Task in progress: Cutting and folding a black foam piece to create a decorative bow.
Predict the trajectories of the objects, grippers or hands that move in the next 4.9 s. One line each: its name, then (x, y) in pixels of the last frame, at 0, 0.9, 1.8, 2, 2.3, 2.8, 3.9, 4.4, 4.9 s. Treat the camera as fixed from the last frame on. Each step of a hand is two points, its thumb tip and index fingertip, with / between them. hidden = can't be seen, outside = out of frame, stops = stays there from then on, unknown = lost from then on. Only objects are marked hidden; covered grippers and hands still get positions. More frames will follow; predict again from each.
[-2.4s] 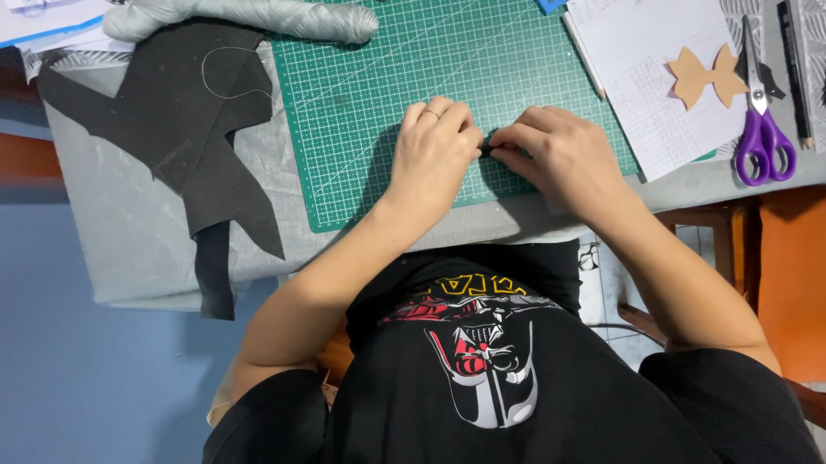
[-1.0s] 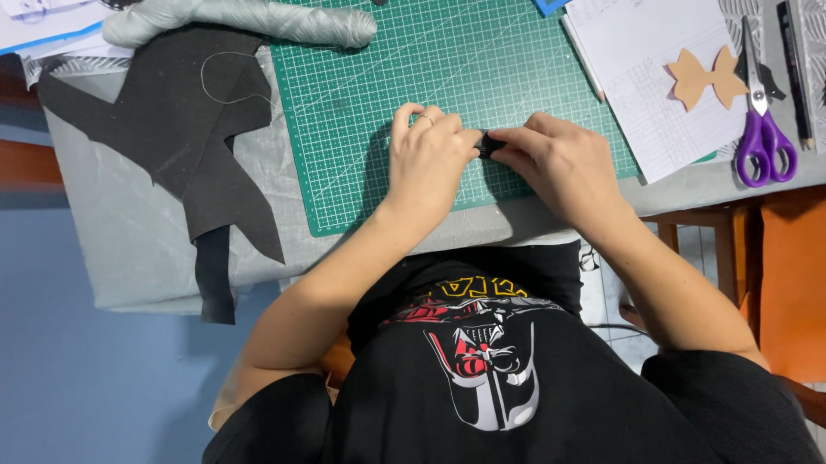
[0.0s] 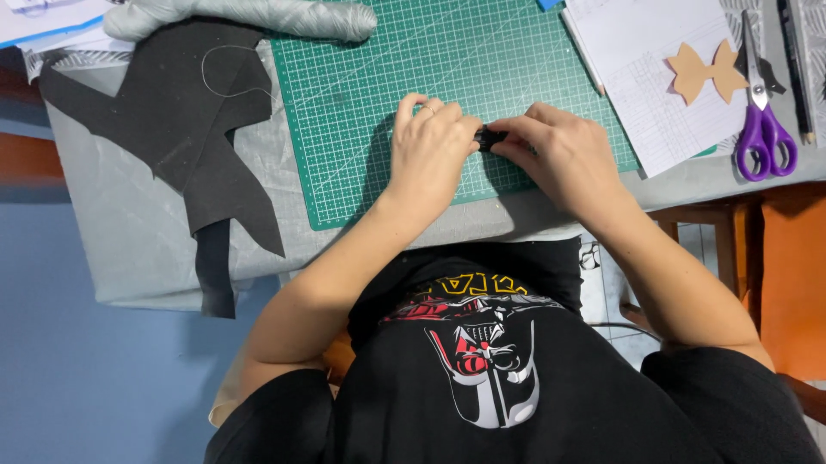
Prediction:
black foam bow piece: (487, 137) (488, 143) (498, 150) (456, 86) (432, 52) (465, 33) outside outside (497, 6)
short piece of pale thread: hidden hidden hidden hidden (465, 53) (504, 40) outside (528, 8) (489, 31)
left hand: (475, 143)/(474, 129) (479, 140)/(477, 136) (479, 150)/(486, 136) (436, 103)/(438, 96) (426, 60)/(444, 50) (456, 47)/(473, 40) (490, 13)/(512, 12) (462, 9)/outside (477, 20)/(473, 12)
right hand: (502, 146)/(500, 131) (503, 146)/(506, 137) (505, 73)/(510, 46) (481, 57)/(486, 39) (480, 58)/(484, 50) (526, 29)/(532, 15) outside (614, 141)/(621, 105) (492, 37)/(479, 46)

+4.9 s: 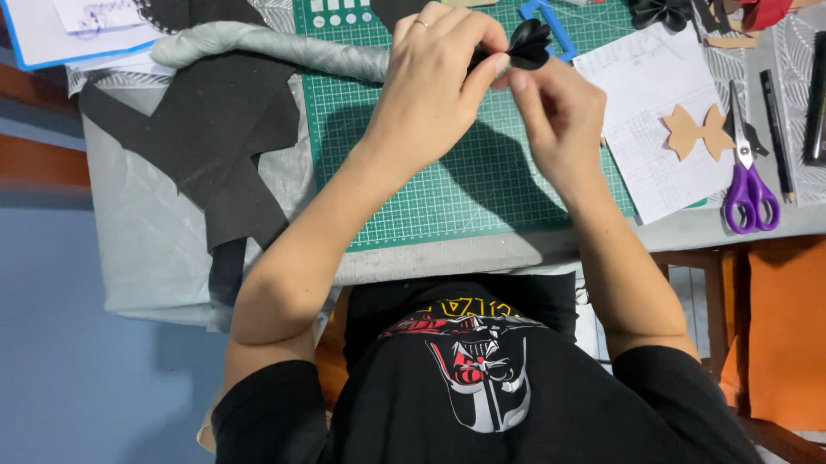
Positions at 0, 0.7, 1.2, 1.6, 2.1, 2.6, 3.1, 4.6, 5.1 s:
black foam bow piece: (519, 49) (530, 81) (541, 106) (540, 119) (524, 106) (503, 107) (524, 142) (481, 87) (502, 97)
short piece of pale thread: (508, 70) (516, 79) (528, 91) (523, 112) (505, 112) hidden hidden (483, 91) (493, 115)
left hand: (501, 60)/(498, 53) (505, 62)/(511, 65) (515, 95)/(526, 84) (519, 113)/(524, 107) (499, 96)/(506, 90) (468, 109)/(482, 96) (503, 134)/(504, 128) (473, 96)/(484, 83) (488, 107)/(484, 97)
right hand: (512, 75)/(499, 82) (516, 3)/(545, 6) (543, 34)/(553, 32) (541, 49)/(548, 47) (515, 142)/(500, 136) (497, 127)/(490, 121) (516, 84)/(521, 78) (497, 95)/(498, 100) (504, 117)/(493, 121)

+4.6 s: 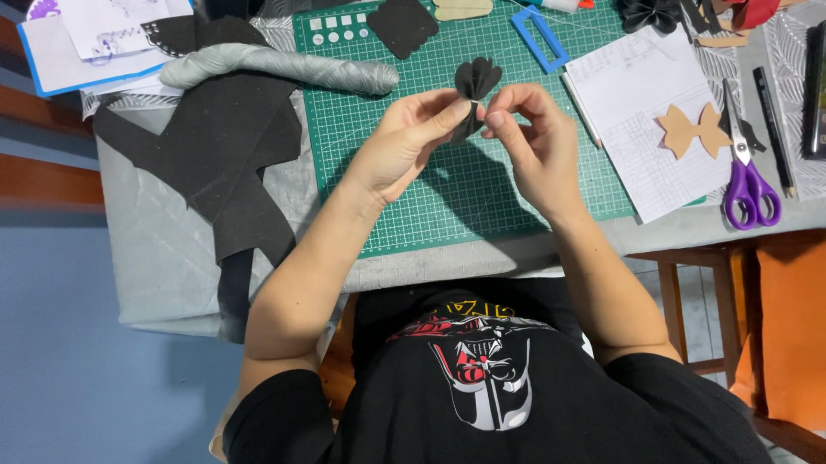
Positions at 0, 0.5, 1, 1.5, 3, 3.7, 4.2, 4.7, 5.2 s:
black foam bow piece: (474, 99) (494, 109) (476, 172) (471, 167) (469, 172) (465, 170) stops
short piece of pale thread: (476, 103) (487, 126) (479, 171) (476, 170) (473, 167) stops
left hand: (466, 108)/(477, 96) (480, 118)/(476, 109) (467, 173)/(472, 179) (461, 152)/(465, 159) (463, 172)/(468, 169) (461, 172)/(465, 171) (457, 167)/(462, 166) stops
right hand: (490, 107)/(491, 112) (497, 128)/(488, 131) (487, 172)/(492, 168) (487, 167)/(491, 160) (485, 162)/(482, 157) (478, 172)/(491, 158) (482, 162)/(474, 161) (479, 160)/(481, 162) (471, 165)/(476, 165)

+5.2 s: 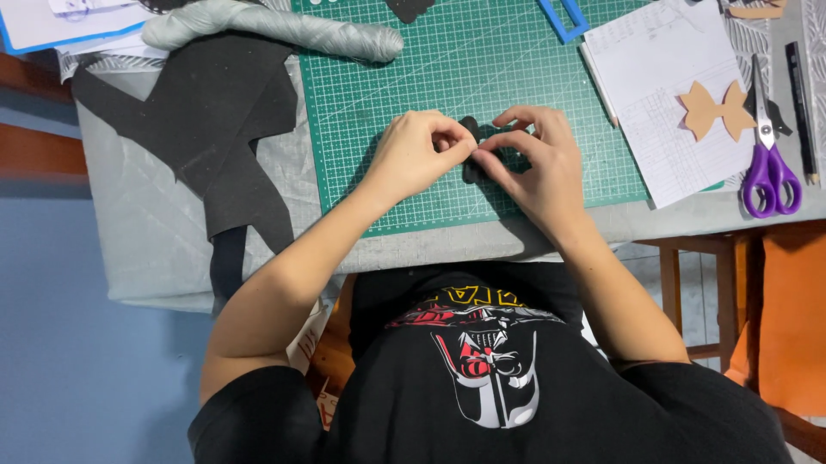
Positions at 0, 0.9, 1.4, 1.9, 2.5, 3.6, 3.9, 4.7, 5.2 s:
right hand: (480, 147)/(485, 147) (487, 161)/(485, 164) (493, 151)/(489, 144) (478, 157)/(489, 130) (480, 148)/(483, 138) (480, 145)/(481, 143) (480, 142)/(487, 134) (479, 142)/(484, 142) (487, 142)/(491, 145)

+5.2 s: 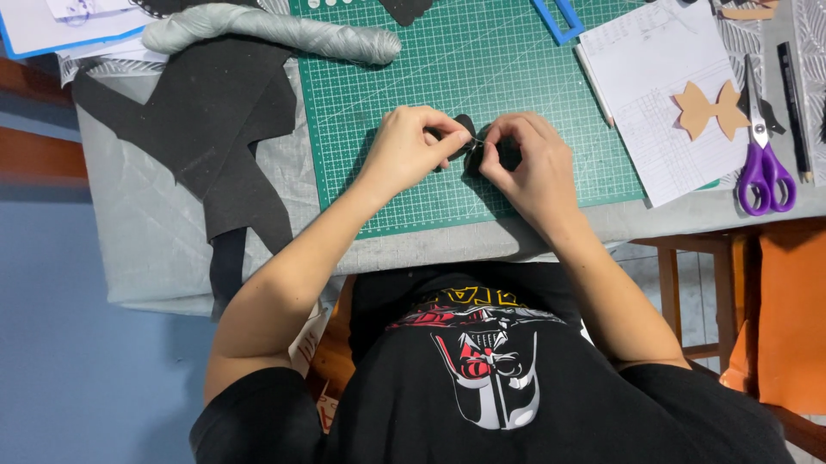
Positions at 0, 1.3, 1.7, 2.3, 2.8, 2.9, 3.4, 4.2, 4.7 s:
black foam bow piece: (471, 146) (473, 158) (474, 155) (471, 157) (473, 154) (473, 153) (472, 155) (467, 163) (467, 163)
purple-handled scissors: (759, 138) (759, 138) (759, 138) (811, 146) (515, 232) (515, 229) (513, 227) (600, 134) (590, 132)
left hand: (455, 140)/(460, 136) (467, 149)/(471, 149) (462, 149)/(464, 141) (462, 144)/(462, 142) (466, 134)/(469, 135) (466, 134)/(469, 135) (465, 135)/(470, 135) (462, 133)/(465, 128) (470, 153)/(476, 145)
right hand: (487, 141)/(492, 144) (483, 155)/(491, 143) (783, 175)/(808, 153) (762, 182)/(801, 147) (538, 245)/(519, 289) (543, 239)/(518, 288) (541, 238)/(521, 288) (610, 199)/(615, 131) (480, 155)/(488, 139)

